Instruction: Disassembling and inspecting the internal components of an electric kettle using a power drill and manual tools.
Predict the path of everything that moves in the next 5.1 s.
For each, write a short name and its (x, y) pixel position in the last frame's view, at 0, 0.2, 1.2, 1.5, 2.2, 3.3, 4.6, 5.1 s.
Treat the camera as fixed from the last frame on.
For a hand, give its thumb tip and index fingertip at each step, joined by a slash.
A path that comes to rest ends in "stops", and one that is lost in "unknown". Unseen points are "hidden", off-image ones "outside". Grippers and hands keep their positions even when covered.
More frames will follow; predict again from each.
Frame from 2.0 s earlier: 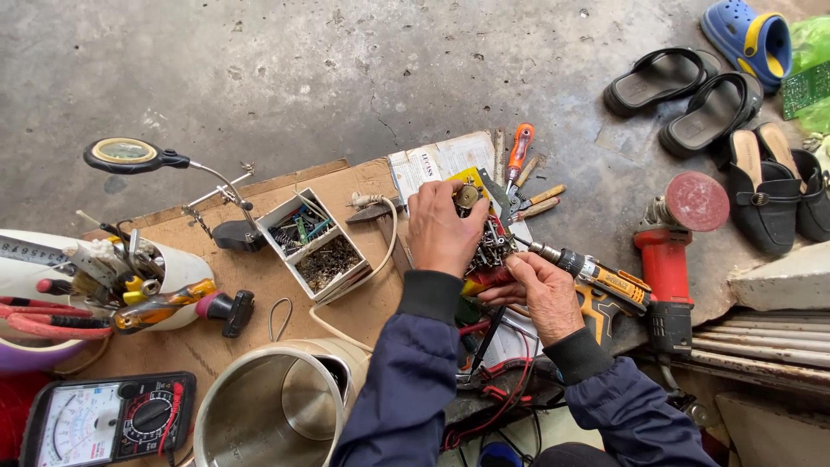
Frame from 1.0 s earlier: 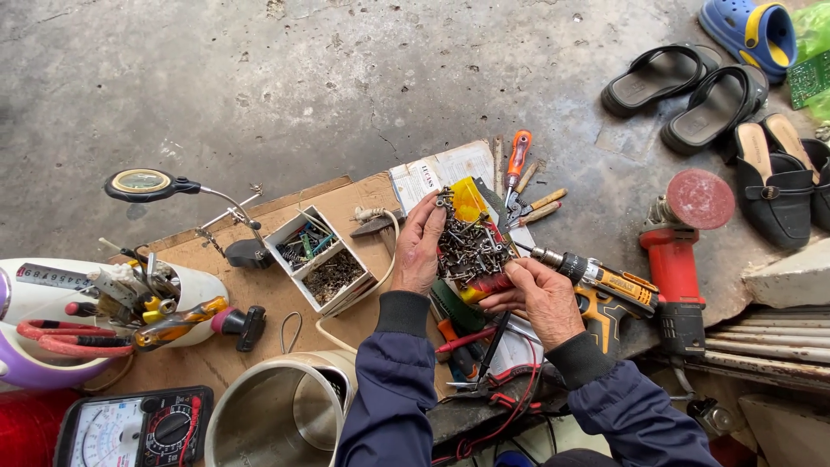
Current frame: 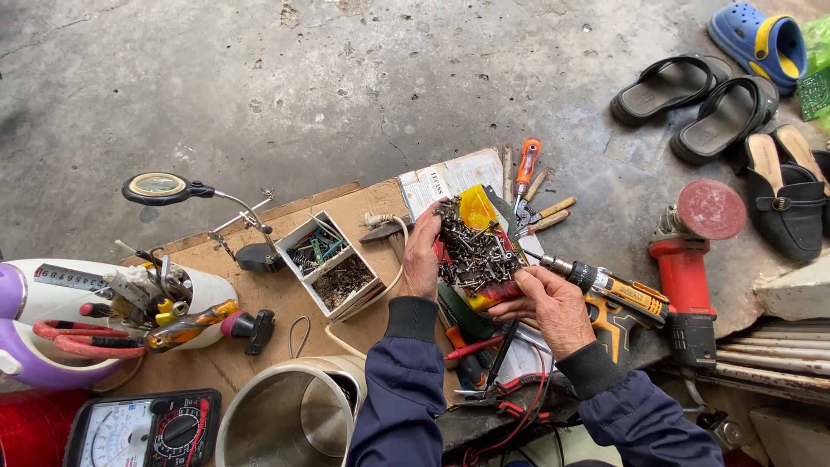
left hand: (437, 220)/(441, 202) (440, 220)/(445, 198) (469, 200)/(459, 196) (489, 208)/(469, 196) (451, 239)/(433, 214) (459, 250)/(438, 214) (451, 256)/(439, 215) (448, 259)/(430, 227)

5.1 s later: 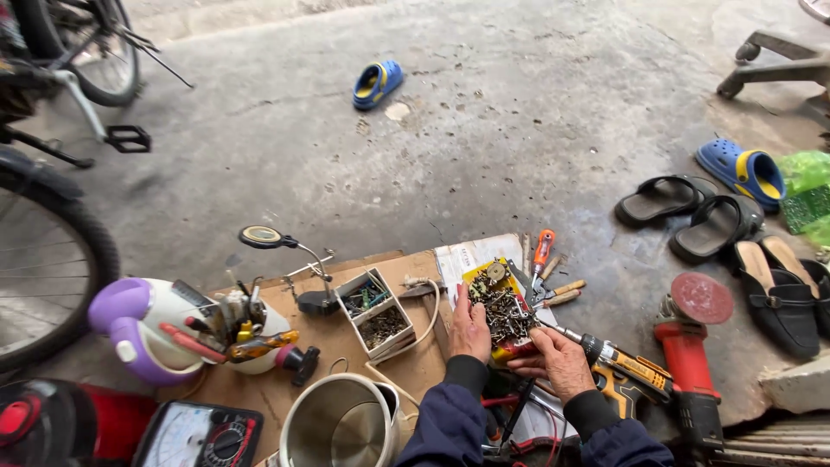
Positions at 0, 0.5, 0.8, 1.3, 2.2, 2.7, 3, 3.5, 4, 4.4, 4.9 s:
yellow tool tin with screws stuck on its side: (501, 309) (483, 288) (493, 303) (505, 335) (497, 319) (499, 327) (496, 330) (494, 332) (489, 314) stops
left hand: (477, 309)/(463, 282) (519, 333)/(522, 325) (520, 348)/(503, 386) (466, 354)/(460, 358) (513, 327)/(496, 316) (491, 324)/(490, 324) (484, 326)/(483, 328) (479, 329)/(475, 328) (538, 343)/(515, 323) (522, 348)/(519, 347) (528, 346)/(512, 335)
right hand: (535, 335)/(524, 330) (517, 322)/(506, 323) (526, 329)/(518, 337) (544, 352)/(542, 362) (538, 352)/(531, 361) stops

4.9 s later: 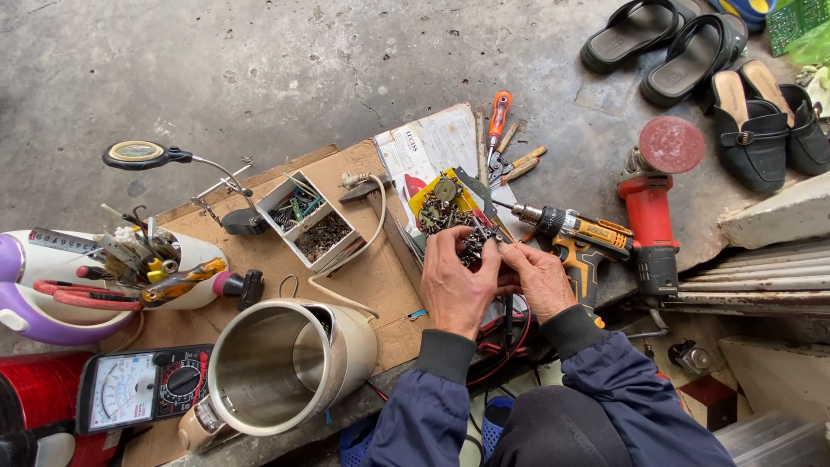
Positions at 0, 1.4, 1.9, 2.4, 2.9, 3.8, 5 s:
yellow tool tin with screws stuck on its side: (454, 211) (455, 215) (455, 220) (454, 226) (451, 226) stops
left hand: (490, 243)/(472, 233) (490, 246)/(469, 231) (482, 252)/(467, 257) (479, 259)/(466, 260) (479, 265)/(471, 258) (483, 270)/(457, 245) (452, 257)/(448, 253)

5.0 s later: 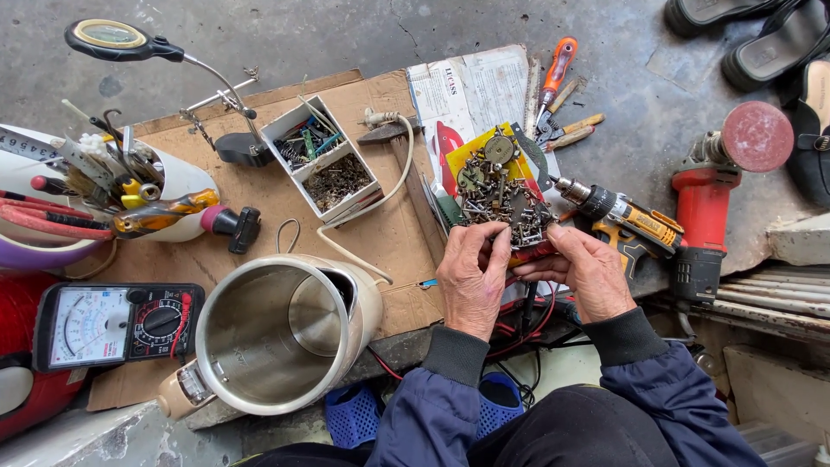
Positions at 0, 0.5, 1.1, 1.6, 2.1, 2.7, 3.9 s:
yellow tool tin with screws stuck on its side: (498, 195) (500, 196) (498, 197) (501, 197) (508, 198) (514, 204) (513, 208)
left hand: (510, 231)/(506, 226) (498, 220)/(487, 207) (499, 213)/(494, 206) (501, 209)/(498, 203) (510, 212)/(509, 207) (499, 205)/(499, 205) (499, 214)/(497, 216)

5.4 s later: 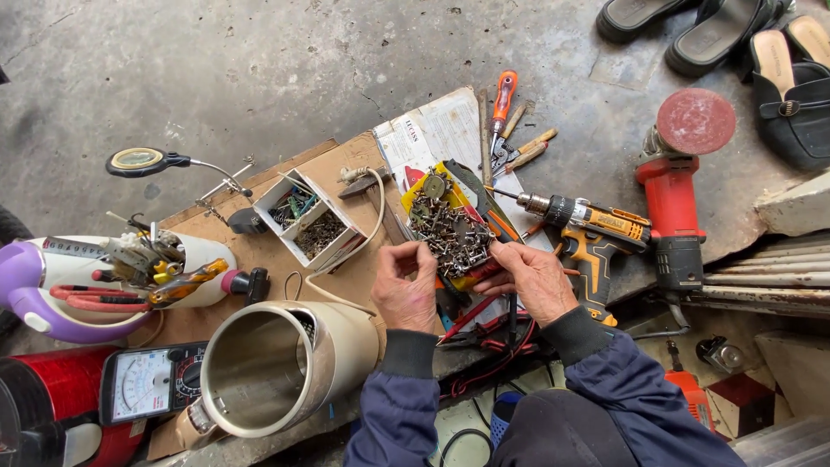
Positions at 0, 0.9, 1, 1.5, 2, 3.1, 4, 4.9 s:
yellow tool tin with screws stuck on its side: (450, 226) (437, 224) (436, 224) (443, 223) (450, 223) (457, 223) (452, 223) (441, 209)
left hand: (425, 251)/(418, 249) (410, 262)/(408, 267) (408, 261)/(406, 266) (394, 258)/(402, 250) (387, 262)/(395, 267) (410, 282)/(403, 260) (425, 286)/(425, 275) (440, 243)/(434, 242)
right hand: (497, 246)/(489, 264) (483, 248)/(475, 260) (483, 248)/(474, 257) (488, 247)/(479, 254) (493, 248)/(484, 255) stops

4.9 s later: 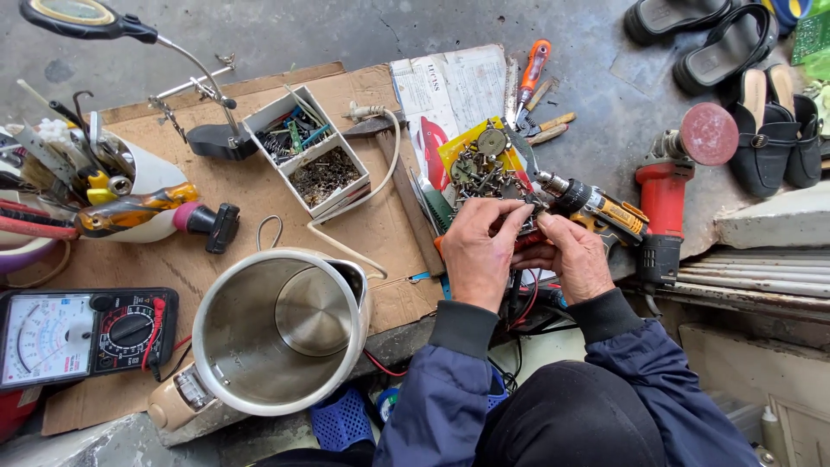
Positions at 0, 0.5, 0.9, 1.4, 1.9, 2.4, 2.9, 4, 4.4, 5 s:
yellow tool tin with screws stuck on its side: (489, 171) (491, 181) (494, 186) (485, 102) (496, 63) (512, 69) stops
beige electric kettle with steel interior: (280, 331) (280, 331) (280, 331) (280, 331) (280, 331) (280, 331) (280, 331) (287, 335) (356, 387) (390, 411)
left hand: (530, 207)/(522, 205) (525, 239)/(506, 229) (499, 224)/(490, 225) (473, 251)/(467, 240) (450, 246)/(471, 244) (525, 345)/(527, 355) (472, 447)/(486, 462) (161, 373)/(194, 326) (175, 451)/(228, 393) (251, 433)/(286, 402)
right hand: (547, 220)/(534, 229) (543, 218)/(531, 228) (549, 217)/(534, 226) (536, 130)/(522, 140) (495, 121)/(499, 110) (577, 406)/(559, 381) outside (461, 221)/(453, 232) (446, 335)/(418, 322) (518, 361)/(465, 362)

